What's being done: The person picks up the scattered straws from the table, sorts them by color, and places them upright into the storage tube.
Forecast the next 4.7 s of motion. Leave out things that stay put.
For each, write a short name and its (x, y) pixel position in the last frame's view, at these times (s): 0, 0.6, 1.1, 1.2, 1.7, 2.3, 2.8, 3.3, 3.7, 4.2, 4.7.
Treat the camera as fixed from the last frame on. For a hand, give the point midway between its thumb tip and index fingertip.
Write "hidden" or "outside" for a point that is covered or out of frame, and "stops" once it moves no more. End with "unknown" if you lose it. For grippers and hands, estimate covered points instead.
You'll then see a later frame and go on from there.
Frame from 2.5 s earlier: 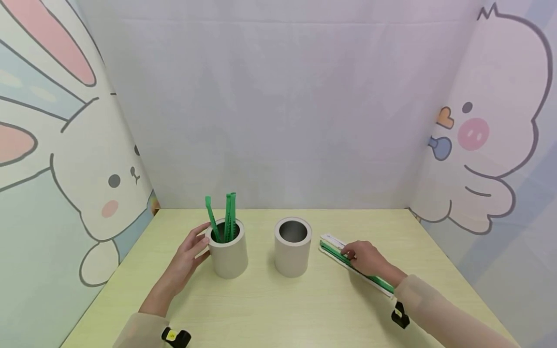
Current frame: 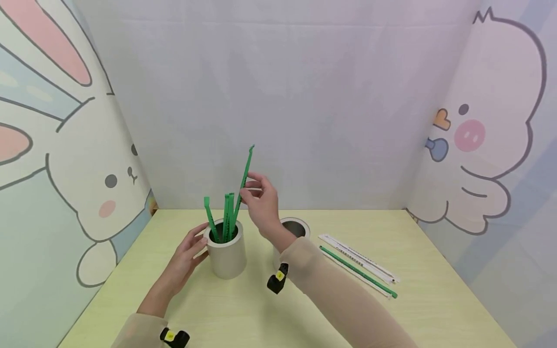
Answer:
green wrapped straw: (241, 192) (236, 212) hidden hidden hidden hidden hidden hidden hidden hidden hidden
green wrapped straw: (357, 271) (357, 271) (357, 271) (357, 271) (357, 271) (357, 271) (357, 271) (357, 270) (358, 270) (358, 268) (346, 254)
right hand: (242, 182) (237, 201) (250, 194) (258, 194) (306, 207) (341, 245) (348, 262) (349, 265) (350, 265) (350, 261) (340, 249)

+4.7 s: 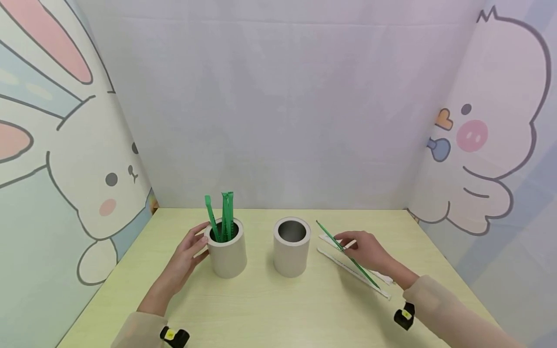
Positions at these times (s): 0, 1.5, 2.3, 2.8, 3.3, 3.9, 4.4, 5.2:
green wrapped straw: (347, 254) (253, 186) (231, 199) (236, 217) stops
right hand: (341, 249) (253, 177) (230, 193) (250, 191) (294, 186) (331, 201) (345, 222) (342, 250)

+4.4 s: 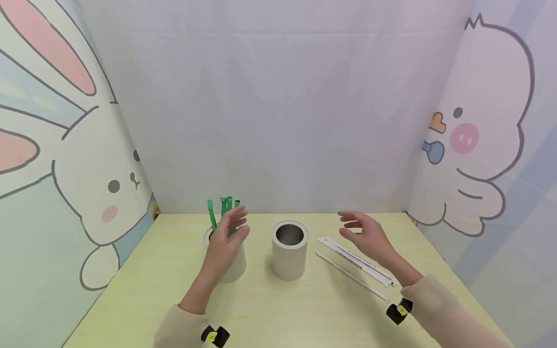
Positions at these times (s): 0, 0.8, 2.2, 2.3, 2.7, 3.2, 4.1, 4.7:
thin white wrapped straw: (351, 276) (351, 276) (346, 272) (346, 272) (341, 255) (323, 224) (295, 193) (290, 221)
left hand: (245, 218) (269, 234) (274, 235) stops
right hand: (341, 224) (339, 252) (346, 271) (346, 271) (339, 253) (327, 215) (299, 186) (299, 201)

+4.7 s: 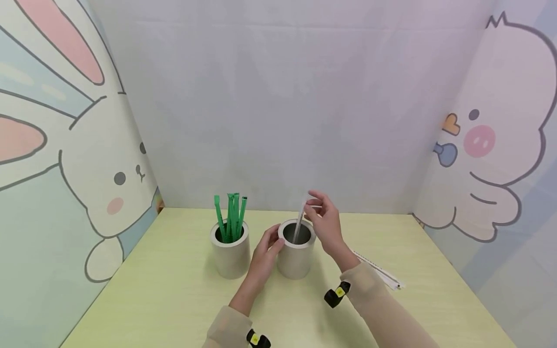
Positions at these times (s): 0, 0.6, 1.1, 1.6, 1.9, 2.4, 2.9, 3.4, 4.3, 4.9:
thin white wrapped straw: (299, 220) (308, 239) stops
white printed wrapped straw: (359, 263) (359, 263) (359, 263) (359, 263) (359, 262) (359, 264) (356, 262) (337, 222) (318, 184) (311, 204)
right hand: (308, 200) (333, 205) (356, 234) (356, 258) (353, 260) (352, 263) (348, 253) (339, 217) (321, 180) (314, 201)

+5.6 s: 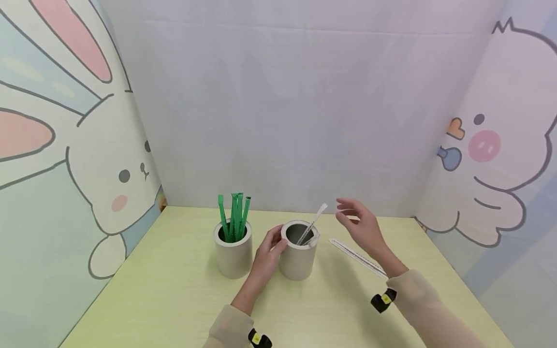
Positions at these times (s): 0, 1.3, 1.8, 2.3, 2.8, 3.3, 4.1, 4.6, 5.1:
white wrapped straw: (365, 263) (364, 261) (363, 261) (363, 261) (348, 229) (339, 197) (318, 201) (311, 218) (310, 220)
right hand: (339, 208) (358, 258) (357, 259) (354, 251) (348, 217) (343, 186) (325, 191) (324, 201) (339, 208)

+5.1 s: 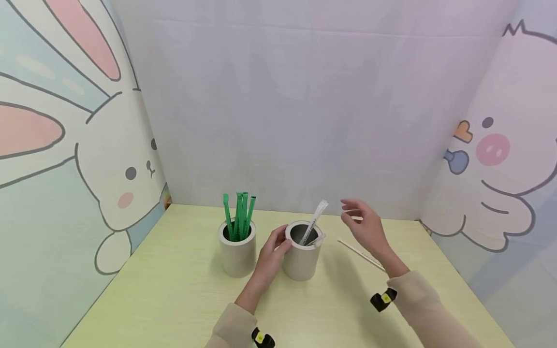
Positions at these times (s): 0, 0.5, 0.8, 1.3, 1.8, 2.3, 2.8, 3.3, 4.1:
white wrapped straw: (374, 263) (374, 263) (374, 263) (375, 262) (375, 260) (359, 237) (347, 206) (340, 186) (319, 210)
right hand: (344, 209) (364, 243) (367, 252) (371, 257) (370, 256) (356, 227) (350, 197) (345, 179) (327, 203)

